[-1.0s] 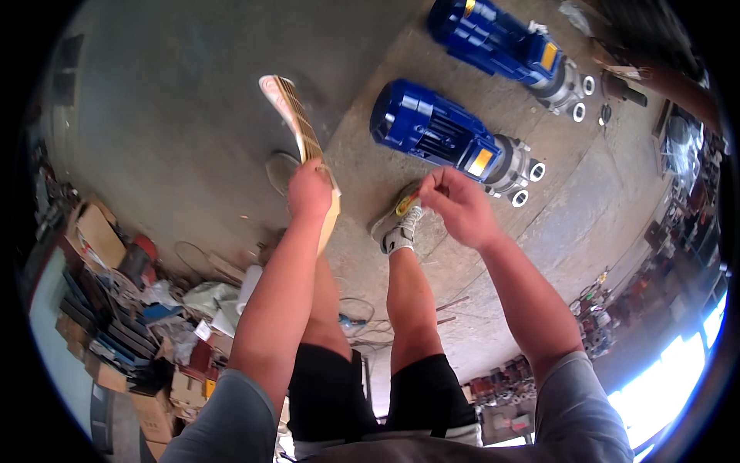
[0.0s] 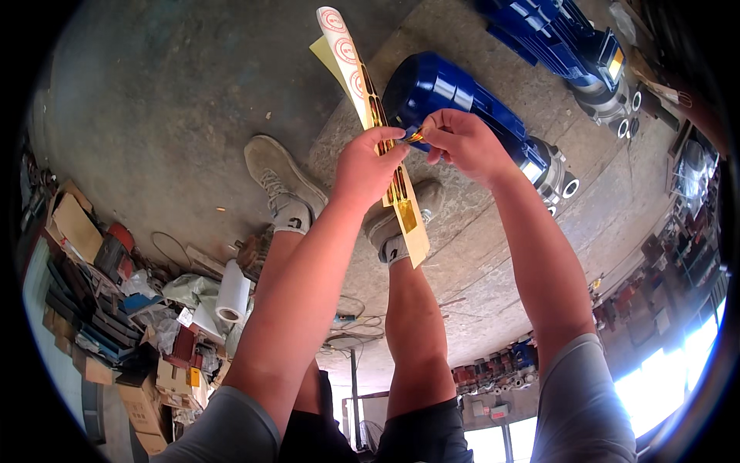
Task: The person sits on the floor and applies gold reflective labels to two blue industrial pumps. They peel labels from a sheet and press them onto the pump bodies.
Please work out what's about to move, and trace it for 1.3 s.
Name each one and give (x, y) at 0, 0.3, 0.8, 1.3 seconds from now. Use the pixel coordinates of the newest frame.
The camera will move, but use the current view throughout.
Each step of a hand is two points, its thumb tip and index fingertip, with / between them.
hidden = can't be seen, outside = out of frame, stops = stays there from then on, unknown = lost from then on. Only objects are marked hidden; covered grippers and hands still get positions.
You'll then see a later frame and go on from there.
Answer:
bundle of label sheets: (375, 130) (375, 126) (377, 117) (377, 111)
small gold label: (414, 137) (415, 133) (426, 109) (428, 105)
left hand: (406, 148)/(401, 139) (406, 141)/(402, 144) (417, 124)/(415, 128) (419, 121)/(416, 126)
right hand: (424, 133)/(424, 134) (426, 124)/(430, 128) (437, 98)/(442, 100) (439, 94)/(442, 99)

